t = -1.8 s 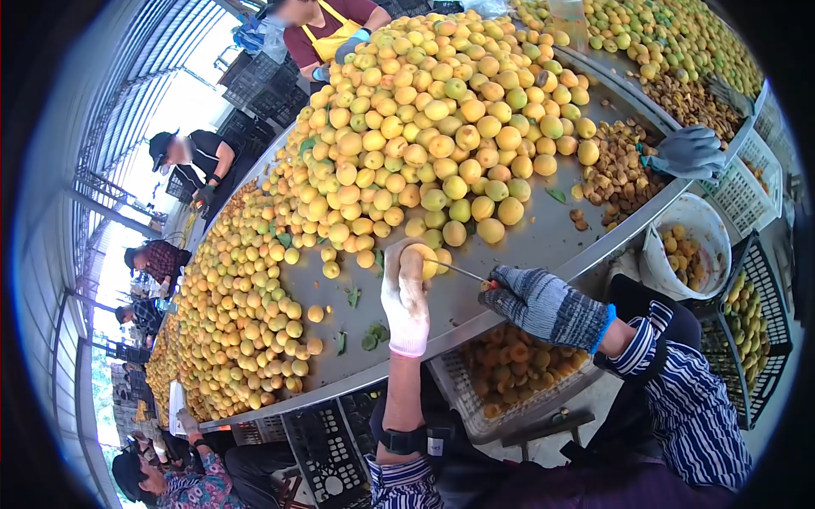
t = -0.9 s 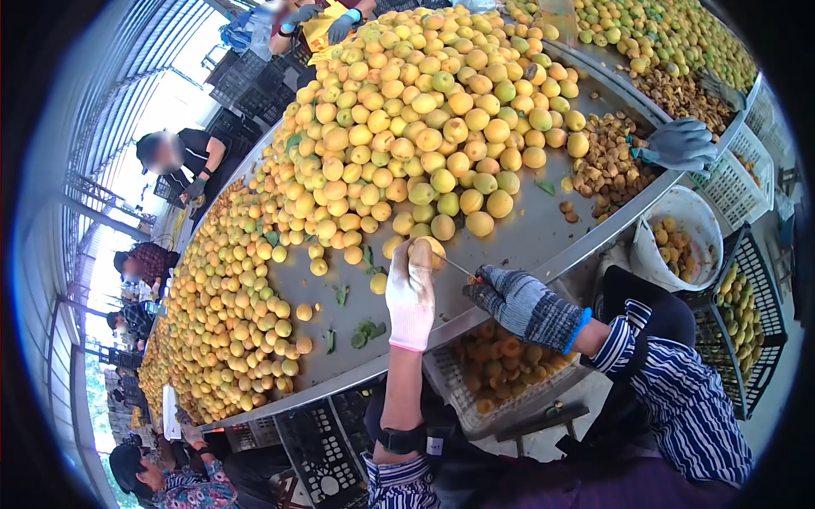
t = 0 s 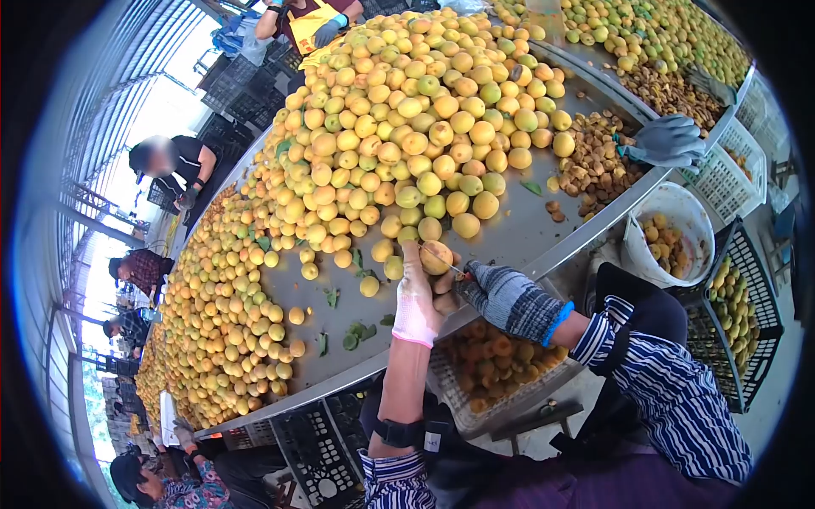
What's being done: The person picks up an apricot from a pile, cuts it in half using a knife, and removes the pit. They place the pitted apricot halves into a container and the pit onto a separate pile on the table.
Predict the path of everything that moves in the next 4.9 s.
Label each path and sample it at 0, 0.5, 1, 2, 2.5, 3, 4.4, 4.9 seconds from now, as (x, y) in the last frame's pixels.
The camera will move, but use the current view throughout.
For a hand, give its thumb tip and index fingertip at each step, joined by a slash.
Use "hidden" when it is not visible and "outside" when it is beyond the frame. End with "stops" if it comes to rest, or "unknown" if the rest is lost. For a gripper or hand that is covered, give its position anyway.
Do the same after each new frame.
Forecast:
orange-yellow apricot: (436, 257) (442, 258) (444, 252) (448, 247) (451, 246) (445, 238) (413, 242) (416, 244)
left hand: (404, 237)/(449, 259) (415, 240)/(450, 265) (438, 242)/(448, 248) (424, 230)/(452, 253) (447, 243)/(452, 249) (424, 231)/(451, 236) (388, 234)/(420, 232) (393, 232)/(424, 236)
right hand: (464, 288)/(471, 281) (465, 283)/(472, 275) (469, 277)/(476, 271) (467, 276)/(472, 271) (469, 271)/(476, 269) (471, 273)/(475, 266) (468, 284)/(475, 279) (470, 286)/(479, 280)

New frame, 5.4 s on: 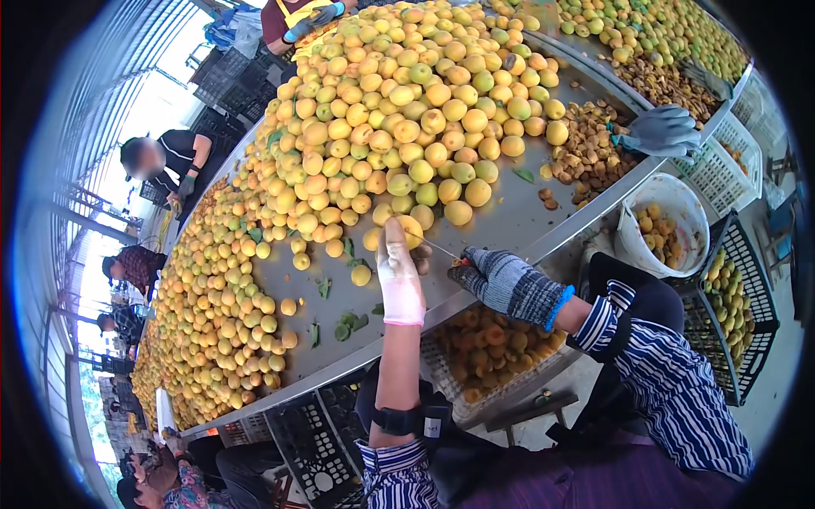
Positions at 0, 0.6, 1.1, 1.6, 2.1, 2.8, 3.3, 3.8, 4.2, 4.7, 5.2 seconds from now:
curved knife with red handle: (461, 260) (460, 262) (453, 257) (452, 258) (449, 255) (464, 221) (497, 186) (509, 147) (493, 174) (487, 159) (527, 136)
orange-yellow apricot: (405, 233) (423, 234) (423, 233) (424, 238) (422, 238) (427, 246) (417, 256) (486, 276) (489, 288) (498, 286) (475, 255)
orange apricot half: hidden hidden hidden hidden hidden (446, 219) (469, 234) stops
left hand: (386, 220)/(411, 229) (395, 220)/(441, 243) (409, 225)/(423, 234) (427, 235)/(423, 235) (426, 234)/(414, 235) (410, 238)/(428, 247) (375, 240)/(424, 236) (456, 234)/(503, 251) (458, 249)/(505, 273) (476, 251)/(503, 265) (475, 246)/(478, 238)
right hand: (456, 275)/(466, 270) (458, 273)/(465, 266) (452, 268)/(461, 260) (448, 270)/(446, 213) (444, 267)/(439, 220) (463, 223)/(456, 233) (470, 200)/(471, 192) (461, 151)/(436, 140) (447, 193)/(421, 179) (449, 176)/(429, 183) (494, 148)/(472, 138)

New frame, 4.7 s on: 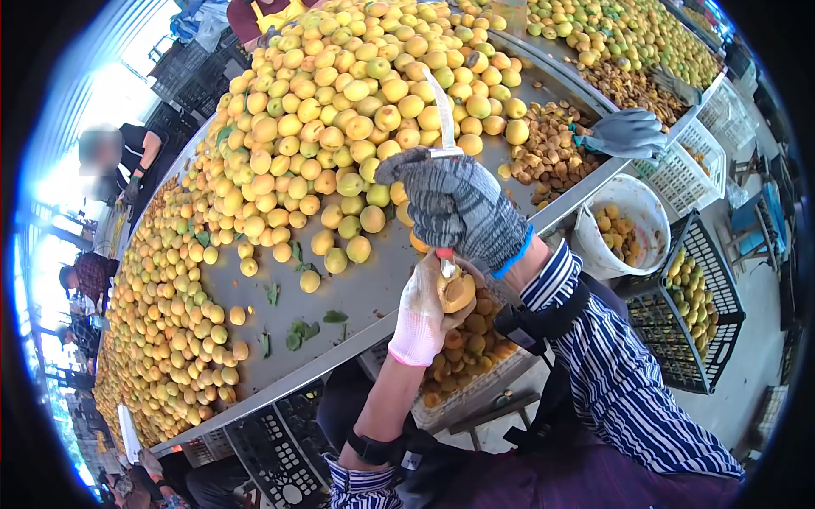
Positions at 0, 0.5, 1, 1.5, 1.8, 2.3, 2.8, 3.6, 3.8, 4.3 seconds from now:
curved knife with red handle: (448, 157) (494, 133) (452, 233) (484, 201) (485, 194) (572, 119) (609, 106) stops
orange-yellow apricot: (456, 291) (431, 259) (412, 252) (437, 232) (458, 230) (490, 226) (482, 243) (446, 238) (437, 238) (437, 253)
left hand: (433, 256)/(462, 270) (432, 250)/(434, 241) (394, 235)/(407, 211) (391, 223)/(430, 225) (408, 206)/(462, 223) (404, 214)/(408, 214) (479, 225)/(463, 224) (416, 237)/(425, 222) (417, 232)/(423, 218) (432, 245)/(428, 225)
right hand: (406, 174)/(383, 182) (456, 144)/(433, 134) (428, 264)/(419, 234) (458, 210)/(464, 196) (461, 205)/(464, 197) (551, 114)/(559, 104) (587, 90)/(588, 97) (582, 92)/(581, 95) stops

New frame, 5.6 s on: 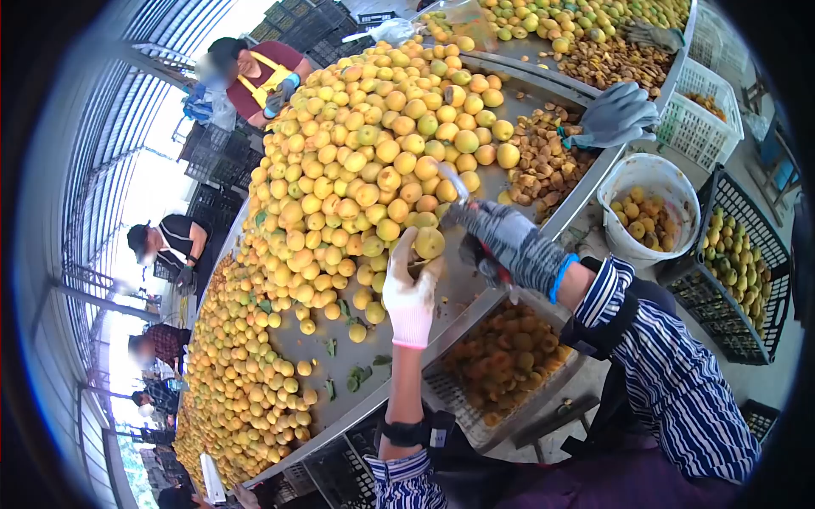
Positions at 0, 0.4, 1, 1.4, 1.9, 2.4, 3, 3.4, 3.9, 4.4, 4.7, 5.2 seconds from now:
curved knife with red handle: (470, 210) (420, 259) (386, 286) (386, 301) (405, 306) (408, 308) (414, 311) (416, 311) (422, 314) (425, 311) (422, 311) (426, 305)
greenish-yellow apricot: (428, 243) (403, 289) (364, 309) (349, 313) (356, 303) (355, 302) (368, 304) (379, 297) (390, 300) (390, 297) (395, 293) (402, 291)
left hand: (435, 261)/(413, 233) (401, 312)/(380, 277) (359, 330)/(342, 305) (321, 324)/(344, 303) (346, 316)/(342, 293) (347, 316)/(340, 294) (356, 310)/(358, 294) (352, 302)/(376, 293) (366, 296)/(387, 297) (366, 294)/(387, 301) (362, 287)/(399, 290) (380, 290)/(411, 293)
right hand: (457, 210)/(454, 228) (399, 273)/(410, 282) (371, 301)/(383, 310) (379, 312)/(386, 315) (403, 321)/(411, 317) (405, 326)/(413, 318) (410, 326)/(424, 320) (413, 326)/(420, 318) (420, 332)/(427, 323) (421, 325)/(432, 319) stops

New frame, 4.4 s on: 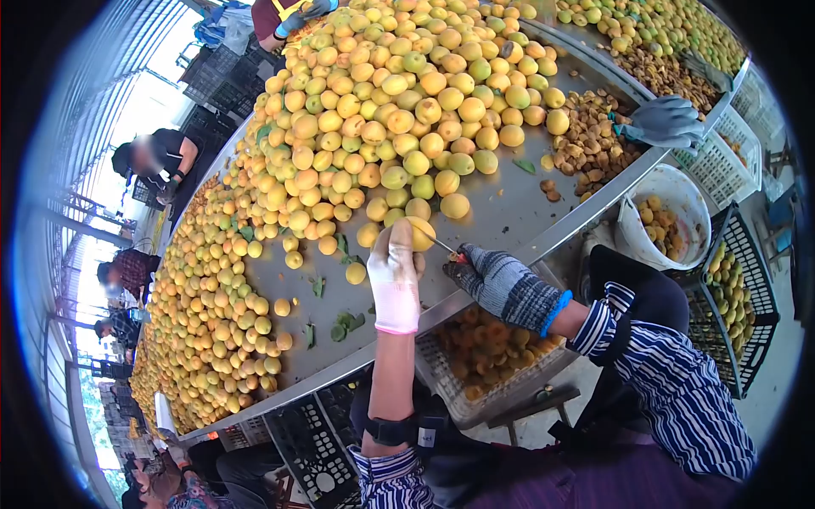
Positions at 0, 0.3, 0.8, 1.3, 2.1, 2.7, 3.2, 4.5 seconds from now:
curved knife with red handle: (458, 257) (455, 256) (462, 250) (463, 251) (464, 256) (453, 245) (453, 241) (456, 238)
greenish-yellow apricot: (416, 234) (423, 231) (433, 230) (428, 233) (433, 248) (421, 221) (423, 222) (436, 228)
left hand: (398, 222)/(415, 237) (392, 214)/(431, 227) (415, 220)/(444, 233) (424, 226)/(430, 240) (430, 251)/(432, 256) (413, 223)/(412, 219) (423, 228)/(405, 216) (429, 228)/(436, 230)
right hand: (453, 272)/(463, 268) (452, 266)/(463, 264) (455, 265)/(462, 262) (457, 266)/(462, 262) (462, 271)/(457, 256) (453, 262)/(446, 201) (447, 250)/(437, 218) (459, 245)/(442, 228)

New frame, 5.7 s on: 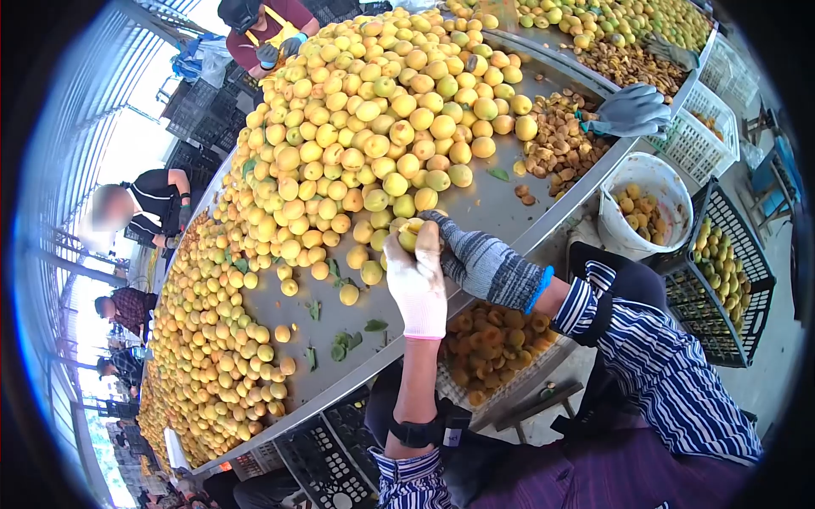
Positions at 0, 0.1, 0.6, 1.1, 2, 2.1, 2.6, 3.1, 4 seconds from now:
curved knife with red handle: (441, 243) (438, 241) (452, 235) (453, 230) (463, 218) (466, 218) (473, 192) (512, 165) (490, 152)
greenish-yellow apricot: (414, 235) (412, 233) (423, 235) (427, 236) (435, 248) (436, 258) (414, 257) (419, 246) (483, 269)
yellow apricot half: hidden hidden hidden hidden (435, 231) (436, 231) (462, 227) stops
left hand: (424, 228)/(412, 230) (418, 228)/(406, 229) (437, 244)/(416, 228) (431, 239)/(430, 234) (429, 250)/(428, 242) (427, 250)/(431, 252) (394, 248)/(421, 232) (393, 236)/(435, 231) (446, 235)/(483, 246)
right hand: (438, 261)/(432, 215) (436, 259)/(429, 214) (444, 247)/(428, 225) (450, 248)/(440, 213) (444, 237)/(442, 234) (447, 236)/(449, 238) (448, 204)/(462, 191) (491, 138)/(478, 148) (460, 160)/(434, 167)

